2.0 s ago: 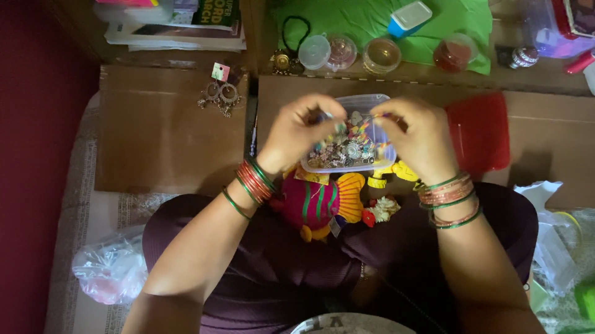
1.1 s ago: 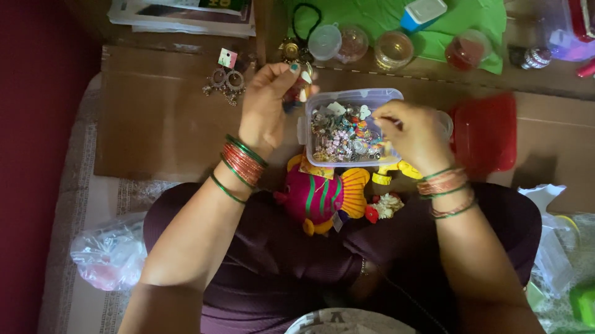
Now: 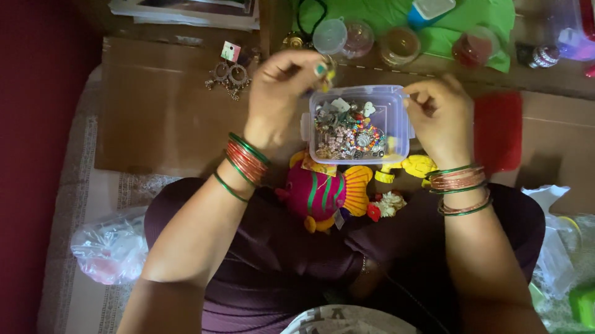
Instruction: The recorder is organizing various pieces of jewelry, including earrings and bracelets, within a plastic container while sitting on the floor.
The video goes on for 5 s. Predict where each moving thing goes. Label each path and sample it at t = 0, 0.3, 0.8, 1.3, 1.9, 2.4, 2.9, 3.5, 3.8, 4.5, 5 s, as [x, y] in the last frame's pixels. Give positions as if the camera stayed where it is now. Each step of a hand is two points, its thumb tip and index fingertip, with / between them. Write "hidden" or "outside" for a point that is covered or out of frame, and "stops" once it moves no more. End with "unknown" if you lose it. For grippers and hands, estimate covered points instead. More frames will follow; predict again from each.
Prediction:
colorful crescent dangle earring: [325, 76] [290, 53] [291, 52] [293, 53] [299, 56] [297, 57] [297, 58] [317, 108] [320, 122] [325, 131] [195, 48]
teal tassel earrings on card: hidden hidden hidden hidden [372, 107] [358, 126] [344, 145] [408, 96] [407, 83] [488, 76] outside
left hand: [319, 67]/[323, 62] [282, 44]/[282, 36] [281, 40]/[280, 31] [284, 41]/[285, 32] [289, 45]/[290, 37] [288, 47]/[289, 40] [285, 45]/[288, 38] [320, 78]/[317, 90] [326, 98]/[321, 104] [334, 108]/[336, 112] outside/[193, 5]
right hand: [401, 104]/[403, 94] [353, 128]/[343, 120] [334, 114]/[328, 111] [342, 119]/[334, 120] [396, 102]/[397, 96] [376, 113]/[373, 108] [360, 137]/[357, 132] [444, 35]/[431, 19] [444, 22]/[436, 0] outside outside

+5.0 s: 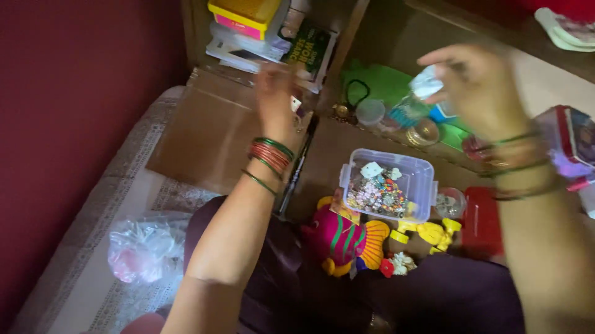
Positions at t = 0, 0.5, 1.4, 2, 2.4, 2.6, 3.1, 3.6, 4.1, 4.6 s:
colorful crescent dangle earring: [292, 103] [224, 45] [335, 108] [343, 114] [346, 118] [356, 123] [379, 167] hidden hidden hidden
teal tassel earrings on card: [416, 98] [264, 100] [266, 105] stops
silver bell jhumka earring: hidden hidden hidden hidden hidden hidden hidden [402, 175] [388, 172] [378, 167]
left hand: [286, 70]/[285, 74] [210, 39]/[213, 42] [328, 90]/[329, 92] [335, 99]/[336, 103] [340, 104]/[342, 108] [352, 115]/[355, 119] [377, 156]/[379, 152] [372, 176]/[383, 158] [383, 168]/[387, 158] [379, 156]/[379, 154]
right hand: [436, 71]/[424, 65] [280, 86]/[274, 80] [411, 173]/[410, 164] [387, 182]/[378, 177] [409, 169]/[402, 157] [389, 180]/[382, 176] [385, 186]/[388, 183] [413, 174]/[414, 168] [406, 169]/[410, 165] [397, 198]/[398, 198]

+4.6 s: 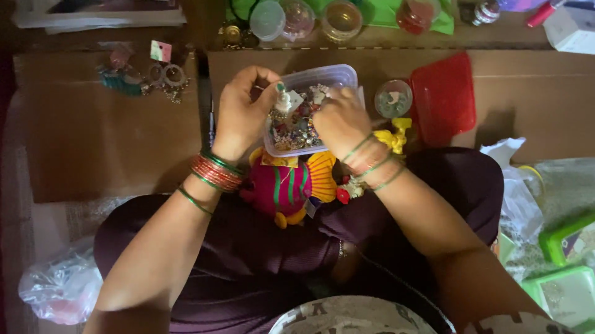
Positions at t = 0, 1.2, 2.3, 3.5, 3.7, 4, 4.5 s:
silver bell jhumka earring: [283, 102] [272, 93] [283, 78] [104, 75] [75, 83] [80, 63] [74, 65]
silver bell jhumka earring: hidden hidden [300, 108] [123, 86] [96, 95] [97, 71] [92, 71]
left hand: [278, 87]/[277, 84] [265, 80]/[265, 69] [270, 73]/[258, 44] [161, 38]/[123, 10] [102, 33]/[49, 6] [95, 32]/[48, 8] [171, 41]/[138, 11]
right hand: [326, 124]/[328, 122] [312, 135]/[301, 136] [314, 104]/[311, 89] [128, 58]/[116, 38] [98, 75]/[83, 58] [94, 60]/[82, 46] [210, 44]/[198, 10]

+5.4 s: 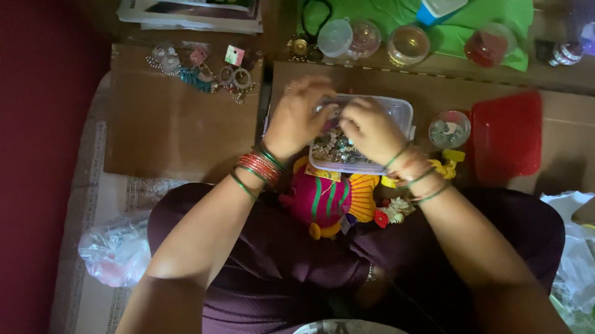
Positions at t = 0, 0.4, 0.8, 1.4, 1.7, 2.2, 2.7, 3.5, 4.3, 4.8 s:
colorful crescent dangle earring: hidden [348, 114] [317, 80] [315, 83] [317, 83] [272, 59] [275, 55] [284, 57] [299, 63] [337, 107]
multicolored bead hoop earring: hidden [361, 133] [354, 130] [387, 127] [393, 125] [495, 65] [456, 97] [348, 142] [371, 129] [390, 118]
left hand: [330, 109]/[333, 94] [339, 114]/[342, 103] [302, 73]/[307, 70] [302, 74]/[308, 72] [304, 75]/[309, 75] [264, 55]/[256, 39] [264, 52]/[255, 36] [273, 52]/[266, 38] [289, 58]/[283, 43] [334, 105]/[330, 82]
right hand: [343, 123]/[344, 122] [361, 109]/[362, 91] [368, 139]/[363, 131] [390, 124]/[388, 115] [401, 119]/[396, 111] [500, 60]/[502, 54] [457, 77]/[455, 72] [340, 128]/[341, 122] [341, 128]/[338, 120] [392, 112]/[398, 102]

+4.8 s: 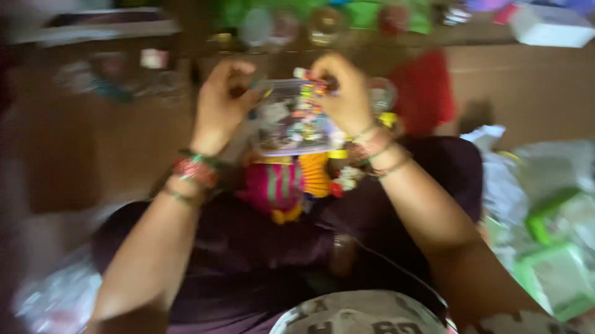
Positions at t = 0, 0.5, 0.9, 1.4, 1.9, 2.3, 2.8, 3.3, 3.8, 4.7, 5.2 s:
multicolored bead hoop earring: [312, 95] [336, 108] [336, 107] [328, 109] [321, 111] [336, 112] [314, 100] [312, 102] [307, 114] [315, 109] [316, 113]
multicolored bead hoop earring: hidden hidden hidden hidden [306, 124] [296, 102] [296, 93] [296, 92] [298, 108] [299, 105] [305, 109]
left hand: [258, 93]/[248, 70] [299, 135]/[298, 100] [284, 121]/[287, 98] [282, 116]/[283, 96] [296, 129]/[300, 113] [275, 100]/[285, 97] [282, 99]/[293, 92] [290, 103]/[294, 92] [290, 108]/[295, 92] [291, 108]/[299, 98] [295, 109]/[301, 102]
right hand: [315, 88]/[317, 77] [320, 96]/[320, 92] [317, 108]/[318, 88] [315, 127]/[316, 128] [313, 117]/[312, 107] [337, 94]/[322, 89] [327, 94]/[323, 86] [323, 97]/[320, 86] [316, 111]/[309, 102] [322, 106]/[314, 99] [319, 105]/[312, 95]

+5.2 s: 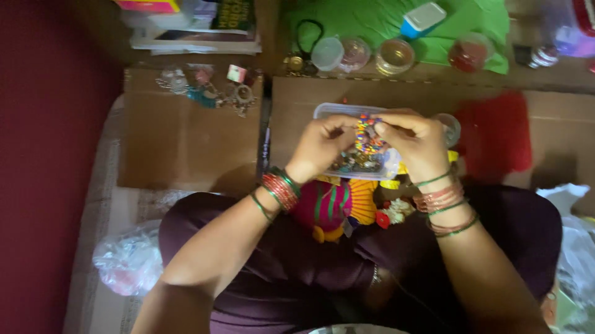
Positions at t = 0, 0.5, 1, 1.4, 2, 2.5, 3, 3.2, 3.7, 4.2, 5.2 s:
teal tassel earrings on card: [202, 88] [202, 88] [202, 88] [202, 88] [200, 74] [255, 57] [370, 136] [372, 135] [375, 138] [365, 136] [374, 134]
multicolored bead hoop earring: [374, 137] [370, 135] [436, 132] [396, 140] [400, 143] [404, 149] [409, 159] [410, 157] [417, 155] [428, 155] [426, 166]
multicolored bead hoop earring: [364, 133] [361, 126] [341, 104] [369, 136] [371, 136] [374, 150] [371, 155] [370, 153] [372, 152] [391, 145] [392, 134]
left hand: [355, 132]/[362, 126] [360, 128]/[365, 123] [321, 100]/[328, 95] [301, 93]/[305, 81] [206, 81]/[190, 72] [247, 57]/[248, 50] [363, 122]/[366, 116] [362, 122]/[366, 116] [359, 124]/[366, 118] [358, 122]/[363, 116] [369, 135]/[373, 114]
right hand: [378, 130]/[373, 121] [376, 125]/[376, 112] [416, 111]/[426, 104] [388, 126]/[387, 117] [393, 131]/[392, 123] [400, 130]/[396, 121] [388, 142]/[383, 132] [390, 138]/[388, 126] [401, 136]/[405, 125] [417, 129]/[416, 118] [406, 136]/[412, 131]

